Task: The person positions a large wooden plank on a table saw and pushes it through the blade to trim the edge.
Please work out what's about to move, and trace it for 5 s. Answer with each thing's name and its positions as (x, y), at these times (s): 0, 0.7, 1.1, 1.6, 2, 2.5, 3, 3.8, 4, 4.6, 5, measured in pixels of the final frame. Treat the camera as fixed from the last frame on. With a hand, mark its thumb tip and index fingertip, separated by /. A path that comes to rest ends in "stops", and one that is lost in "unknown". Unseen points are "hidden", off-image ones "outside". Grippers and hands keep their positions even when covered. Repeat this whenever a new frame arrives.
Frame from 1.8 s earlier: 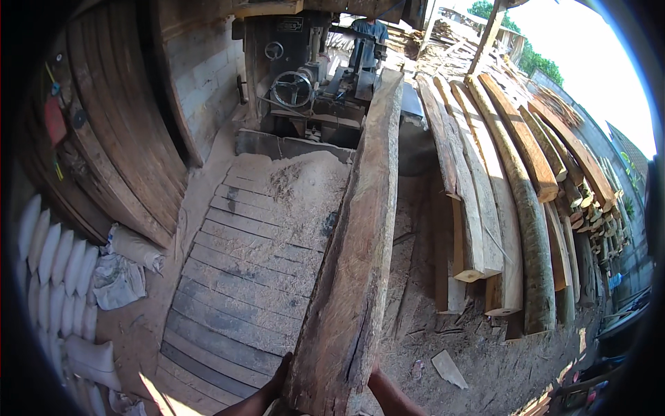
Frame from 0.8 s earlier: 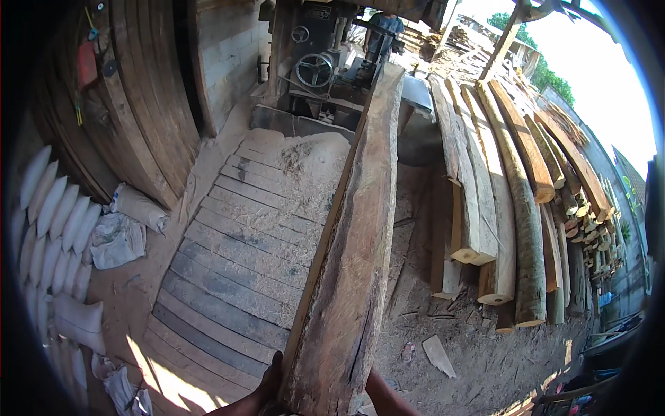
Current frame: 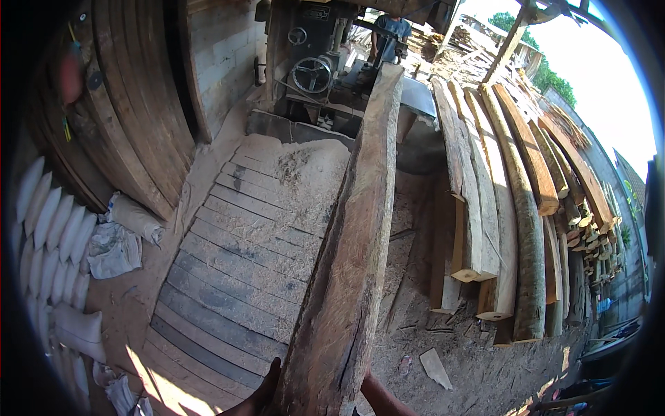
large squared timber beam: (351, 244) (358, 212) (362, 169) (369, 121) (375, 99) (381, 86) (386, 74) (387, 61) (389, 55) (390, 60) (390, 65)
left hand: (278, 359)/(298, 369) (292, 332)/(307, 339) (308, 298)/(314, 297) (352, 245)/(327, 233) (362, 189)/(339, 191) (370, 152)/(349, 159) (377, 121)/(358, 132) (384, 93)/(372, 94) (385, 86)/(375, 91) (376, 60)/(371, 68) (375, 61)/(370, 68)

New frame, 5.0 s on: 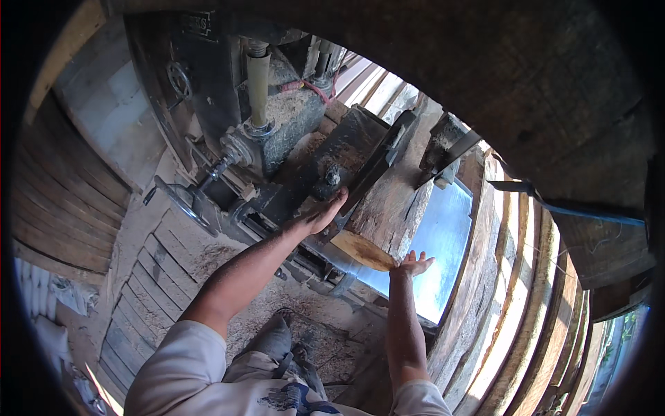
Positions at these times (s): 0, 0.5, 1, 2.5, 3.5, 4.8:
large squared timber beam: (405, 172) (433, 355) stops
reddish bark-edged wooden plank: hidden hidden (451, 189) (284, 385) outside outside
left hand: (345, 192)/(339, 189) (252, 311)/(258, 309) (219, 363)/(216, 368) outside outside outside
right hand: (437, 259)/(424, 254) (409, 339)/(396, 331) (407, 361)/(403, 356) outside outside unknown

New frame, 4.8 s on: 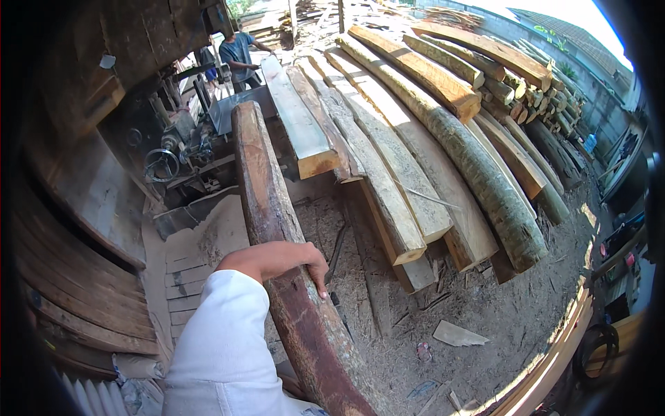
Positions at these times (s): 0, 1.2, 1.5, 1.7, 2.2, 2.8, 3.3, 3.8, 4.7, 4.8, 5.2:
reddish bark-edged wooden plank: (283, 250) (268, 354) (261, 360) (255, 351) (242, 314) (236, 282) (229, 242) (224, 187) (227, 119) (226, 114) (225, 101)
left hand: (322, 300)/(312, 281) outside outside outside outside outside/(299, 415) (276, 383)/(285, 384) (259, 318)/(269, 328) (234, 187)/(242, 200) (234, 176)/(241, 189) (236, 144)/(240, 156)
right hand: (397, 382)/(399, 381) (344, 405)/(347, 392) outside/(347, 403) (330, 410)/(338, 394) (318, 390)/(327, 375) unknown

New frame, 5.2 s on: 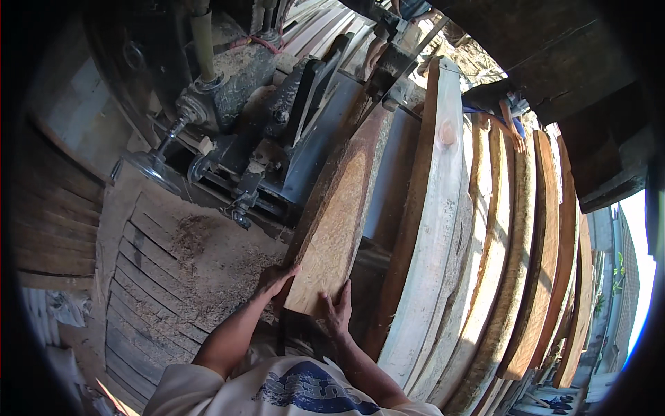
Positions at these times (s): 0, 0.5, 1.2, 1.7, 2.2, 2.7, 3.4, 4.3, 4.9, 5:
reddish bark-edged wooden plank: (345, 182) (361, 149) (374, 128) (337, 227) (267, 403) outside outside outside (247, 297) (252, 282)
left hand: (297, 268)/(290, 275) (262, 277)/(250, 282) (260, 280)/(246, 281) (296, 309)/(282, 283) outside outside outside outside (212, 391)/(217, 374) (213, 383)/(221, 367)
right hand: (323, 294)/(350, 282) (363, 199)/(378, 191) (329, 331)/(338, 319) (321, 402)/(329, 390) outside outside outside outside (251, 388)/(263, 372) (252, 388)/(264, 372)

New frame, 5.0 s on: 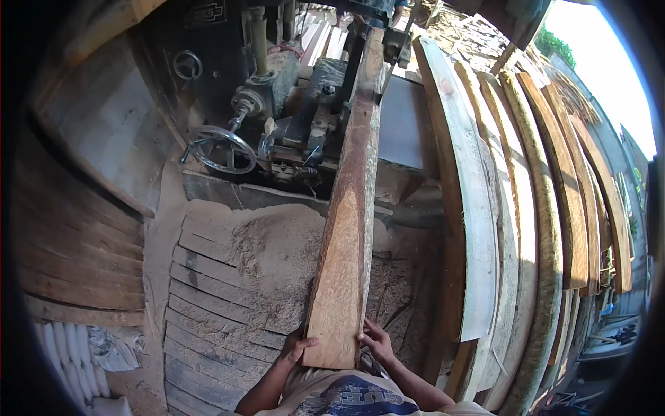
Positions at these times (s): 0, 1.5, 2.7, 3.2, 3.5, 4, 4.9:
reddish bark-edged wooden plank: (351, 192) (387, 64) (416, 223) (439, 178) (428, 175) (425, 182) (402, 223)
left hand: (316, 343)/(318, 328) (303, 174)/(299, 175) (398, 288)/(407, 292) (344, 213)/(335, 214) (330, 158)/(323, 157) (334, 210)/(328, 209) (386, 258)/(402, 273)
right hand: (359, 335)/(365, 318) (374, 300)/(366, 303) (398, 363)/(414, 358) (396, 360)/(427, 346) (409, 315)/(448, 301) (414, 309)/(435, 306) (401, 306)/(437, 282)

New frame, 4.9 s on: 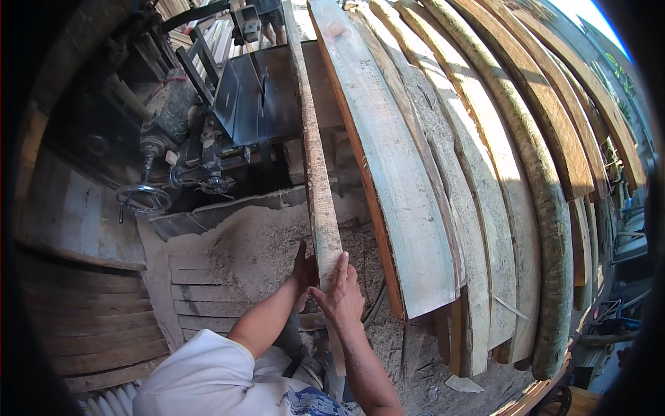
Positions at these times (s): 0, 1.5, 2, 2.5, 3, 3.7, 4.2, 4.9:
reddish bark-edged wooden plank: (320, 192) (328, 186) (328, 172) (316, 167) (325, 165) (322, 155) (304, 138) (304, 138)
metal saw fence with adjustment knob: (211, 156) (211, 156) (211, 156) (211, 156) (216, 159) (221, 165) (223, 164) (227, 169)
left hand: (301, 239)/(332, 248) (344, 282)/(345, 284) (368, 301)/(345, 292) (333, 264)/(338, 271) (218, 181)/(212, 184) (209, 180)/(209, 179) (217, 182)/(216, 187) (211, 190)/(218, 191)
right hand: (314, 291)/(351, 254) (367, 304)/(374, 299) unknown

